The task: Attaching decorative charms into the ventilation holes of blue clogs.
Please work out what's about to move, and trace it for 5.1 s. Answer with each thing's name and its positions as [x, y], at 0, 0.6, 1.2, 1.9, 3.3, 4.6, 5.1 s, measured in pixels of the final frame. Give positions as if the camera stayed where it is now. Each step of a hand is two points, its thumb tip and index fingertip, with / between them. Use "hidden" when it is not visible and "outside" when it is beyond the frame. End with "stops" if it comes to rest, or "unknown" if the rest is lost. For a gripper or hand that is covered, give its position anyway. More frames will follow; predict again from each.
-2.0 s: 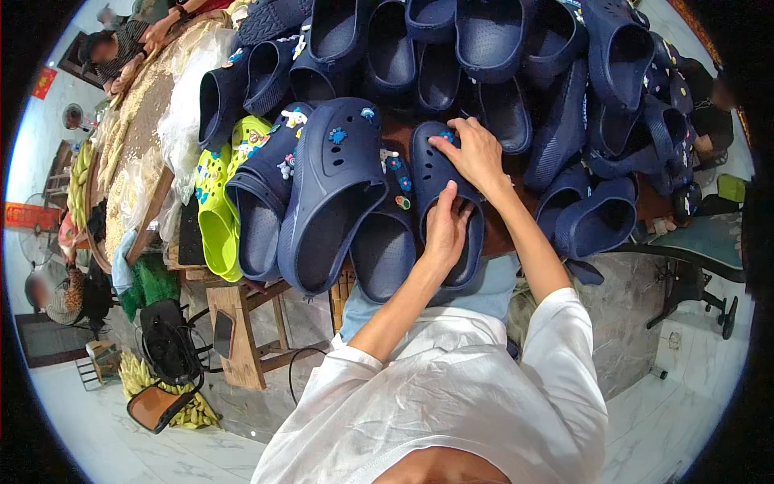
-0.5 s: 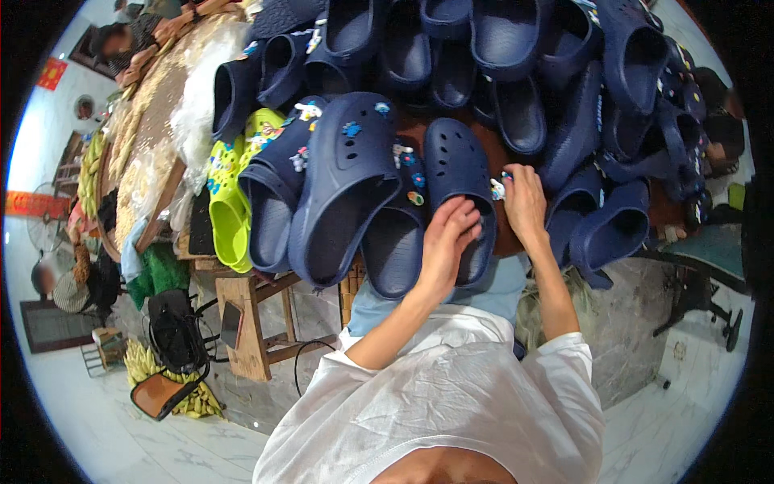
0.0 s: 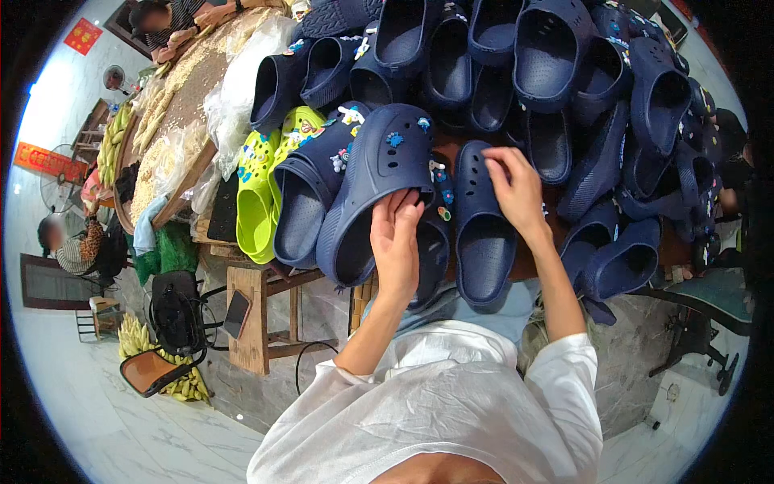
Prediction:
blue paw-shaped charm: [394, 139] [397, 143] [391, 147] [401, 150] [408, 151] [403, 145] hidden
left hand: [408, 205]/[397, 182] [399, 169]/[403, 160] [394, 173]/[395, 163] [395, 169]/[398, 160] [401, 171]/[397, 160] [392, 167]/[407, 152] [397, 166]/[410, 148]
right hand: [492, 162]/[489, 154] [425, 128]/[432, 117] [418, 131]/[432, 126] [429, 135]/[439, 133] [433, 134]/[446, 128] [400, 140]/[426, 139] [413, 135]/[423, 139]

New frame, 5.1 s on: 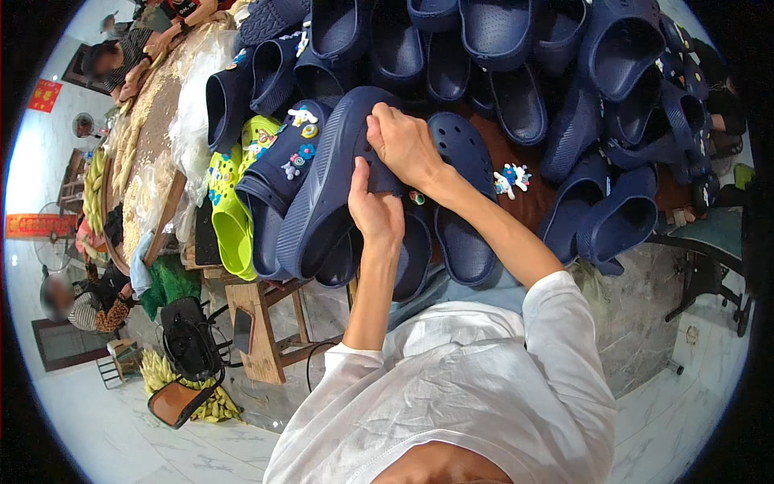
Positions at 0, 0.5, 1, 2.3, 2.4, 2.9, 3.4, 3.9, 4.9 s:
thick-soled navy clog: [331, 181] [334, 183] [341, 181] [358, 165] [361, 162] [361, 191] [403, 203] [405, 201] [402, 212]
blue shark-shaped charm: hidden [391, 113] [403, 114] [397, 91] [395, 87] [386, 111] [439, 125] [435, 128] [454, 137]
left hand: [355, 158]/[367, 136] [357, 156]/[364, 143] [410, 172]/[391, 163] [367, 177]/[389, 197] [361, 174]/[387, 194] [372, 207]/[389, 231] [418, 218]/[434, 215] [391, 181]/[402, 165] [391, 184]/[414, 162]
right hand: [366, 122]/[378, 123] [449, 109]/[449, 121] [516, 166]/[522, 166] [416, 153]/[416, 168] [419, 157]/[417, 166] [514, 172]/[517, 160] [446, 129]/[456, 106] [443, 131]/[448, 108] [446, 141]/[456, 118]

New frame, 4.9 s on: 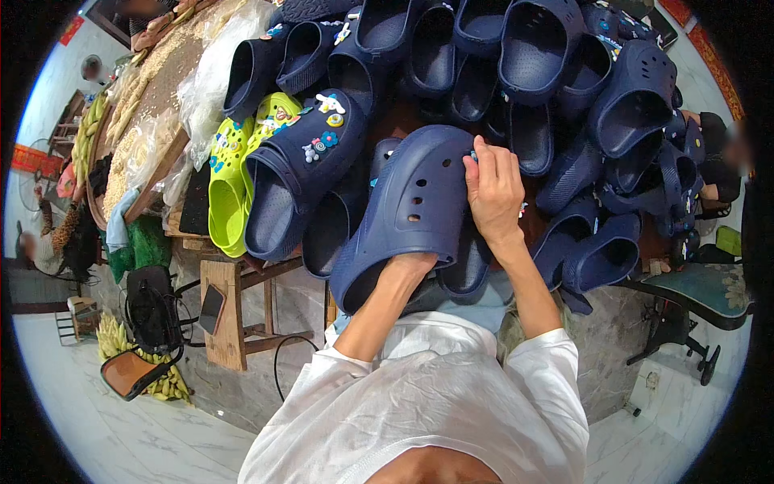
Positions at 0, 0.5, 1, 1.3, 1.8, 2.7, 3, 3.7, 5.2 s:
thick-soled navy clog: [406, 215] [409, 213] [408, 210] [408, 208] [428, 202] [647, 249] [647, 273] [629, 249] [633, 249]
blue shark-shaped charm: [473, 155] [509, 155] hidden hidden hidden hidden hidden hidden hidden
left hand: [402, 186]/[426, 171] [387, 187]/[412, 170] [378, 184]/[398, 170] [373, 180]/[394, 163] [379, 195]/[401, 177] [485, 298]/[505, 285] [434, 253]/[445, 241] [406, 248]/[414, 236] [413, 254]/[422, 241]
right hand: [464, 157]/[478, 138] [516, 155]/[506, 148] [515, 194]/[512, 182] [494, 226]/[499, 210] [394, 315]/[405, 263] [601, 317]/[614, 292] [633, 320]/[625, 309] [627, 278]/[616, 273] [631, 276]/[624, 267]

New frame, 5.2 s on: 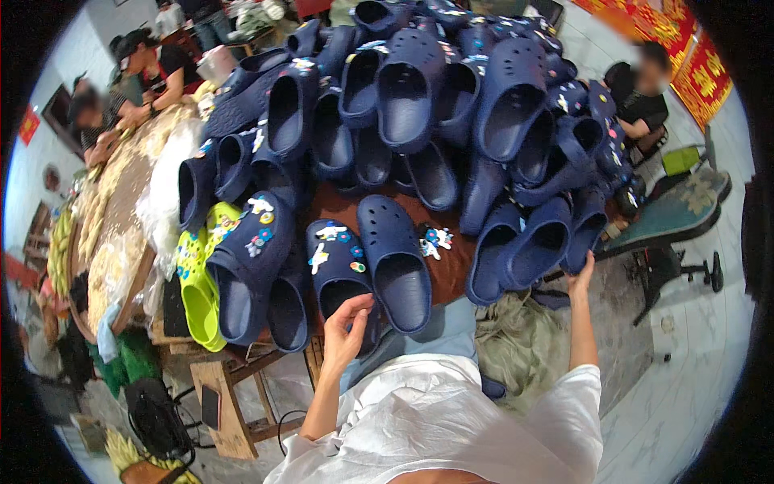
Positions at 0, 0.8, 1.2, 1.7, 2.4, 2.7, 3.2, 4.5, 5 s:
white puppy charm: [330, 231] [330, 231] [330, 231] [330, 231] [326, 232] [333, 234] [343, 233] [425, 218] [425, 218]
left hand: [365, 310]/[370, 296] [364, 308]/[368, 293] [362, 295]/[355, 280] [345, 273]/[356, 270] [343, 258]/[323, 237] [342, 262]/[328, 244] [343, 261]/[327, 244] [337, 221]/[333, 202] [342, 204]/[344, 190]
right hand: [592, 252]/[584, 248] [564, 274]/[568, 260] [417, 268]/[414, 237] [411, 260]/[407, 234] [339, 241]/[332, 228] [332, 237]/[334, 223] [334, 223]/[345, 217] [360, 244]/[356, 232] [358, 243]/[357, 228]

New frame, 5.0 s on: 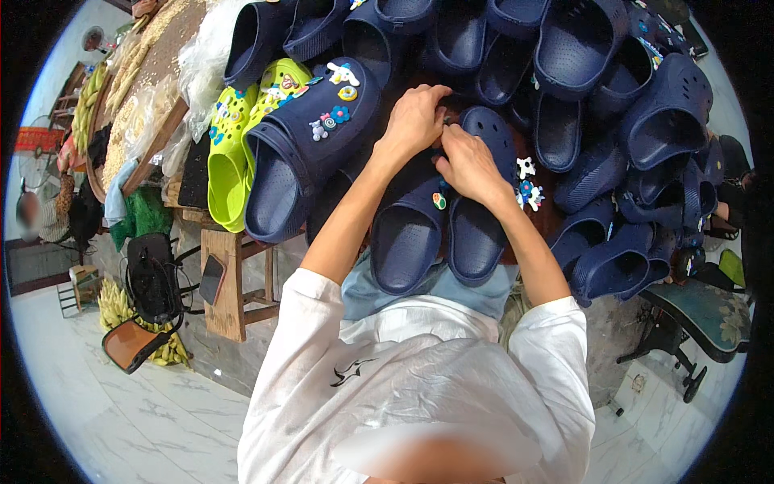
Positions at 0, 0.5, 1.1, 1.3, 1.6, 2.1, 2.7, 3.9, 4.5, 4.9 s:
plain navy clog: [481, 208] [481, 208] [481, 208] [481, 208] [481, 208] [481, 208] [481, 208] [481, 208] [497, 193] [491, 190]
blue flower charm: [444, 178] [444, 178] [444, 178] [441, 182] [444, 166] [449, 142] [445, 148] stops
left hand: [439, 109]/[446, 93] [449, 205]/[438, 185] [445, 211]/[435, 194] [444, 209]/[434, 196] [445, 210]/[437, 199] [448, 222]/[434, 181] [442, 224]/[416, 171] [430, 228]/[420, 187] [430, 247]/[413, 225] [437, 225]/[420, 205]
right hand: [440, 159]/[445, 143] [437, 162]/[444, 149] [452, 162]/[447, 144] [450, 188]/[442, 169] [450, 187]/[450, 174] [452, 155]/[457, 143] [448, 208]/[437, 189] [470, 144]/[463, 135] [512, 226]/[531, 208] [508, 221]/[524, 201]

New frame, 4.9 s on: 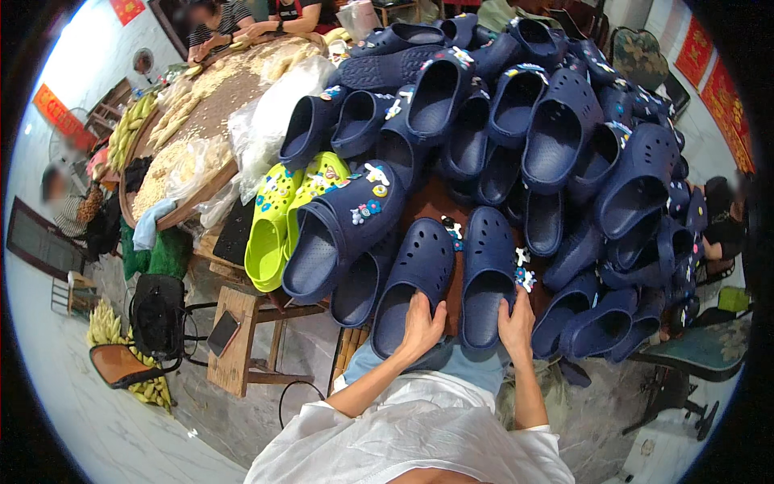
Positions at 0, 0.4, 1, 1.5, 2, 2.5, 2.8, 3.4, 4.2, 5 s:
plain navy clog: [489, 276] [493, 283] [502, 274] [435, 230] [346, 106] [362, 118] [357, 123] stops
strapless navy clog: [414, 286] [418, 279] [428, 242] [352, 163] [290, 88] [304, 102] [300, 107] stops
decorated navy clog with heel strap: [340, 229] [340, 229] [340, 229] [340, 229] [340, 229] [340, 229] [340, 229] [341, 235] [355, 245] [438, 292]
left hand: [442, 305]/[428, 288] [445, 297]/[425, 273] [468, 276]/[441, 235] [395, 184]/[376, 131] [312, 84]/[297, 78] [349, 112]/[323, 94] [332, 125]/[313, 98] [308, 210]/[315, 196] [326, 225]/[334, 201] [408, 288]/[416, 262]
right hand: [504, 302]/[518, 284] [510, 311]/[525, 293] [513, 320]/[539, 293] [474, 326]/[487, 301] [458, 324]/[457, 311] [444, 322]/[441, 313] [417, 295]/[416, 277] [437, 235]/[440, 215] [506, 272]/[532, 259] [477, 259]/[480, 244]

